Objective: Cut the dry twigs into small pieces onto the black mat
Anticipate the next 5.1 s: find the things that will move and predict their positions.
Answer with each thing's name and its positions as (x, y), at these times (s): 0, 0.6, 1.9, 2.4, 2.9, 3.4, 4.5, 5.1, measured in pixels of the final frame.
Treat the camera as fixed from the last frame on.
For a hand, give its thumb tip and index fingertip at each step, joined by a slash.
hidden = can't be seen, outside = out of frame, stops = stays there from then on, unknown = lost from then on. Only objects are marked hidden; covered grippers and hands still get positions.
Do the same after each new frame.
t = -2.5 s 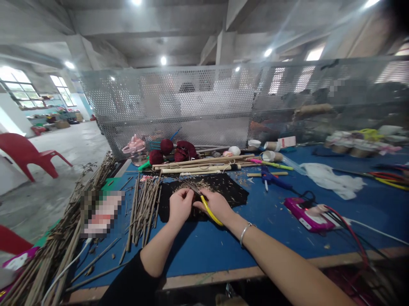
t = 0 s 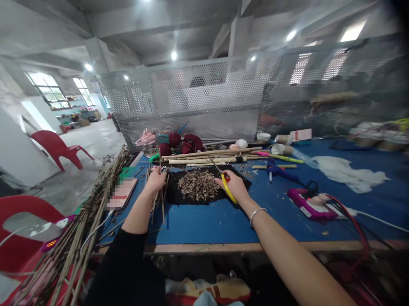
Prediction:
scissors with yellow and red handles: (224, 178) (222, 181) (213, 177) (212, 182) (210, 184) stops
long dry twig: (150, 232) (135, 240) (213, 214) (208, 211) (211, 213) (214, 213) (213, 219) (212, 220)
left hand: (169, 170)/(166, 168) (148, 235)/(152, 240) (202, 173)/(201, 174) (203, 178)/(204, 180) (204, 180)/(205, 181) (204, 180)/(205, 180) (204, 181)/(206, 187) (204, 181)/(206, 184)
right hand: (217, 179)/(222, 175) (212, 182)/(218, 177) (203, 184)/(207, 174) (203, 191)/(206, 176) (201, 193)/(205, 175) (199, 189)/(202, 180) (200, 192)/(204, 179) (200, 189)/(204, 185)

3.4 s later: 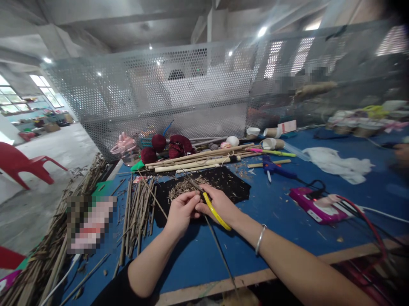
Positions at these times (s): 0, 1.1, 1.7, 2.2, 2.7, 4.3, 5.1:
scissors with yellow and red handles: (206, 197) (204, 198) (204, 198) (205, 199) (203, 200) (233, 196) (233, 196)
long dry twig: (219, 247) (218, 250) (216, 248) (215, 253) (214, 253) (207, 237) (211, 253)
left hand: (199, 196)/(201, 194) (200, 196)/(202, 202) (199, 196)/(201, 198) (198, 197)/(201, 203) (197, 196)/(198, 198) (194, 195)/(193, 197) (194, 194)/(192, 197)

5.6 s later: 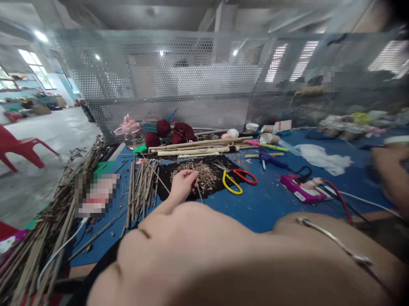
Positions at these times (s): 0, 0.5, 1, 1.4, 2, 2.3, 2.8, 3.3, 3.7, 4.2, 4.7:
scissors with yellow and red handles: (233, 177) (233, 177) (230, 176) (218, 166) (207, 177) (207, 177) (205, 178) stops
long dry twig: (201, 196) (201, 205) (208, 222) (208, 220) (206, 219) (209, 216) (209, 219) (209, 218) (210, 219) (211, 219) (213, 221)

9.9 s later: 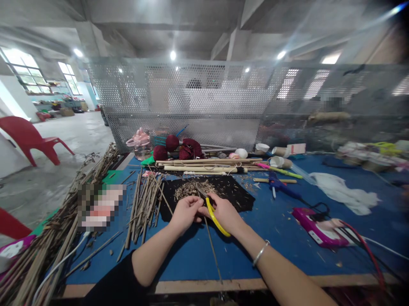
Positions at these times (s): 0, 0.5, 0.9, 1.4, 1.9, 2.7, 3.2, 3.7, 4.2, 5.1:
long dry twig: (213, 248) (212, 246) (210, 243) (207, 242) (208, 242) (208, 242) (207, 239) stops

